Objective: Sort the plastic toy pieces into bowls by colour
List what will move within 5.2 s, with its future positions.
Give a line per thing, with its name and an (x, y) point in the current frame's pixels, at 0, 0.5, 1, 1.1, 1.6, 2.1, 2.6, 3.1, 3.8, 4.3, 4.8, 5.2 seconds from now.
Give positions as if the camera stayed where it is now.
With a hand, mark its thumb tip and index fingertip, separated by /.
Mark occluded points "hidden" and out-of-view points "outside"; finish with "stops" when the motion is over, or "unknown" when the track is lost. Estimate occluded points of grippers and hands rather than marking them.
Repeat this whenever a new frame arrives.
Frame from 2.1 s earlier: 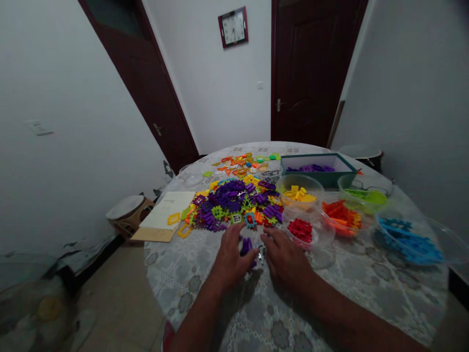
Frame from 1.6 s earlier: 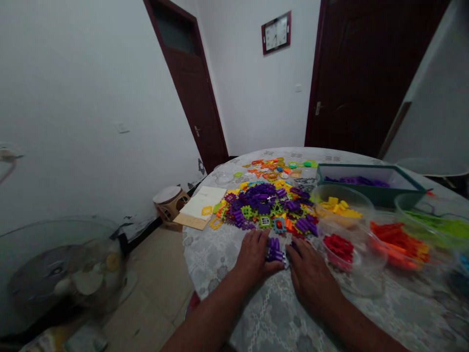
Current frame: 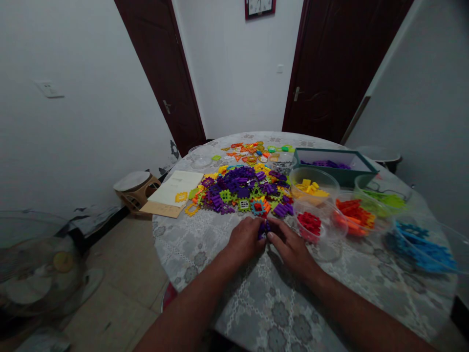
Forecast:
bunch of purple toy pieces: (262, 230) (265, 231) (254, 227) (250, 224) (260, 205) (264, 215) (263, 219) (259, 219) (255, 214) (255, 211) (259, 213) (260, 219)
purple toy piece: hidden hidden (275, 227) (275, 228) (304, 213) (340, 150) hidden hidden hidden hidden hidden hidden
grey lattice toy piece: hidden hidden hidden hidden (263, 202) (269, 213) (266, 216) hidden hidden hidden hidden hidden
small purple ridged piece: hidden hidden hidden hidden hidden hidden hidden hidden (251, 244) (256, 258) (296, 228) hidden
left hand: (265, 241)/(267, 224) (262, 245)/(265, 232) (255, 238)/(260, 226) (254, 231)/(257, 221) (264, 202)/(262, 196) (267, 210)/(269, 205) (267, 210)/(272, 204) (264, 207)/(267, 206) (258, 200)/(260, 204) (258, 201)/(259, 202) (267, 204)/(267, 205) (270, 207)/(268, 211)
right hand: (271, 235)/(266, 220) (275, 229)/(269, 217) (281, 225)/(273, 215) (281, 225)/(272, 215) (308, 222)/(308, 200) (334, 157)/(335, 142) (274, 210)/(262, 202) (285, 191)/(284, 193) (267, 211)/(262, 210) (258, 265)/(249, 258) (302, 224)/(297, 225) (338, 162)/(335, 154)

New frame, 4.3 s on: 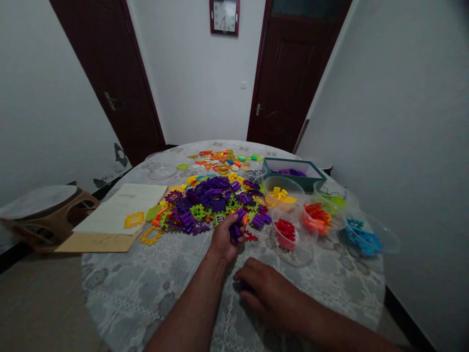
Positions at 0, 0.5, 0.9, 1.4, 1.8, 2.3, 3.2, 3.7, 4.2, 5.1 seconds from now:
bunch of purple toy pieces: (236, 228) (242, 229) (243, 236) (245, 238) (243, 233) (247, 232) hidden hidden hidden hidden
small purple ridged piece: (245, 286) (285, 242) hidden hidden hidden hidden hidden hidden hidden hidden
purple ridged piece: hidden hidden hidden (262, 223) (288, 175) hidden hidden hidden hidden hidden
purple frame piece: hidden hidden hidden hidden hidden (252, 228) (286, 167) hidden hidden hidden
purple ridged piece: hidden hidden hidden hidden hidden hidden (251, 224) (256, 231) (288, 172) hidden
left hand: (239, 216)/(239, 217) (250, 219)/(248, 219) (253, 221)/(250, 225) (249, 218)/(254, 227) (242, 235)/(248, 218) (255, 237)/(258, 218) (251, 221)/(246, 213) (257, 225)/(255, 218) (247, 215)/(245, 220) (172, 208)/(161, 200)
right hand: (246, 294)/(234, 287) (288, 237)/(283, 238) (307, 172)/(303, 166) (269, 226)/(262, 221) (293, 179)/(290, 173) (252, 235)/(244, 225) (288, 175)/(287, 171) (260, 227)/(253, 225) (292, 180)/(291, 172) (229, 267)/(220, 258)

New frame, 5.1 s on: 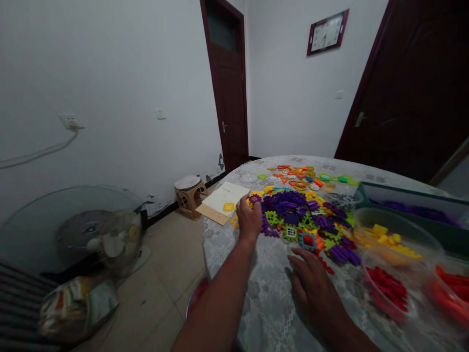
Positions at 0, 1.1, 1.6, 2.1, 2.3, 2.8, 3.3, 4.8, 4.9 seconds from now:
bunch of mixed-colour toy pieces: hidden (262, 219) (270, 229) (281, 243) (288, 249) (290, 247) (296, 249) (300, 234) (305, 233)
left hand: (255, 203)/(249, 196) (265, 207)/(253, 196) unknown
right hand: (295, 273)/(288, 260) (293, 273)/(287, 261) (290, 273)/(284, 253) (292, 269)/(291, 245) (294, 267)/(294, 243) (298, 263)/(299, 239) (303, 258)/(299, 237) (313, 257)/(311, 243) (314, 256)/(309, 247)

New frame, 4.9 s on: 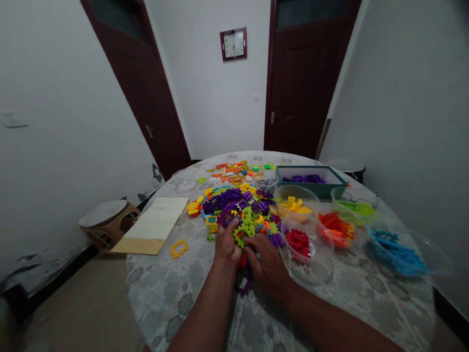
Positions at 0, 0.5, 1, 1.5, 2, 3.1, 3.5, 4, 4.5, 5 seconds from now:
bunch of mixed-colour toy pieces: (240, 231) (239, 225) (244, 225) (242, 227) (251, 229) (248, 232) (246, 232) (247, 232) (230, 223) (226, 222)
lime green lattice piece: (243, 235) (261, 223) (353, 202) hidden hidden hidden hidden hidden hidden hidden
lime green square lattice piece: hidden hidden (254, 227) (250, 231) (262, 232) (262, 219) (255, 223) (246, 256) (235, 287) (243, 276)
left hand: (240, 218)/(232, 214) (239, 218)/(233, 211) (248, 223)/(241, 210) (248, 225)/(240, 214) (254, 224)/(246, 213) (253, 226)/(248, 214) (252, 225)/(246, 212) (254, 226)/(248, 215) (234, 217)/(227, 209) (231, 217)/(226, 208)
right hand: (249, 250)/(244, 243) (274, 235)/(267, 230) (365, 199)/(354, 198) (372, 208)/(354, 200) (285, 265)/(269, 244) (268, 229)/(270, 220) (264, 226)/(264, 217) (263, 230)/(262, 224) (244, 313)/(233, 303) (255, 292)/(243, 280)

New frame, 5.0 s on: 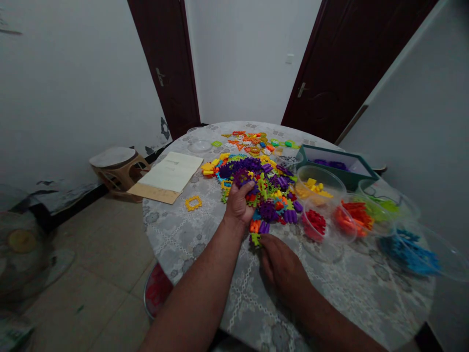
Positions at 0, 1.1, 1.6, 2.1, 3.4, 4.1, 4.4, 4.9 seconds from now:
bunch of mixed-colour toy pieces: (248, 187) (259, 188) (269, 197) (267, 198) (279, 205) (277, 203) (276, 201) (280, 202)
lime green square lattice piece: (256, 239) (366, 200) hidden hidden hidden hidden hidden hidden
red lattice piece: hidden hidden hidden hidden (294, 205) (306, 204) (325, 215) hidden
left hand: (256, 183)/(249, 173) (269, 186)/(260, 176) (280, 194)/(271, 182) (279, 193)/(270, 181) (287, 205)/(282, 187) (285, 203)/(279, 183) (282, 201)/(277, 182) (287, 202)/(280, 182)
right hand: (267, 253)/(256, 242) (379, 205)/(367, 197) (344, 208)/(335, 198) (294, 222)/(284, 214) (302, 207)/(295, 195) (323, 199)/(320, 203) (342, 206)/(336, 206) (311, 218)/(307, 206)

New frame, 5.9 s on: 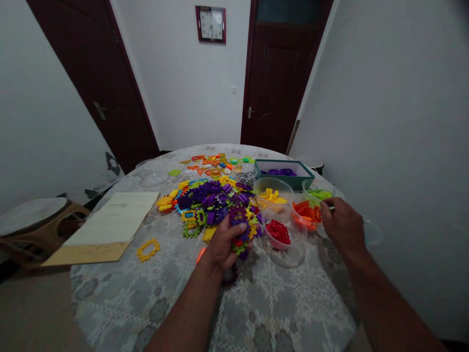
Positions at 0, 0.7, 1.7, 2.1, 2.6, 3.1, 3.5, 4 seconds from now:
bunch of mixed-colour toy pieces: (242, 229) (247, 227) (243, 232) (242, 235) (242, 233) (239, 235) (240, 239) (242, 242)
purple square lattice piece: (237, 217) (245, 220) (275, 214) hidden hidden hidden hidden hidden
purple gear-shaped piece: hidden hidden (241, 218) (241, 220) (248, 211) (276, 166) hidden hidden
small yellow toy piece: hidden hidden hidden hidden (246, 226) (244, 224) (246, 224) (265, 210)
left hand: (247, 225)/(243, 212) (255, 228)/(250, 218) (245, 217)/(246, 215) (242, 217)/(245, 218) (243, 217)/(248, 217) (240, 221)/(243, 214) (245, 225)/(247, 213) (249, 228)/(252, 219)
right hand: (322, 203)/(323, 203) (253, 239)/(250, 222) (281, 210)/(277, 206) (276, 177)/(274, 171) (253, 207)/(250, 205) (282, 168)/(282, 163) (251, 220)/(245, 215) (270, 207)/(268, 203)

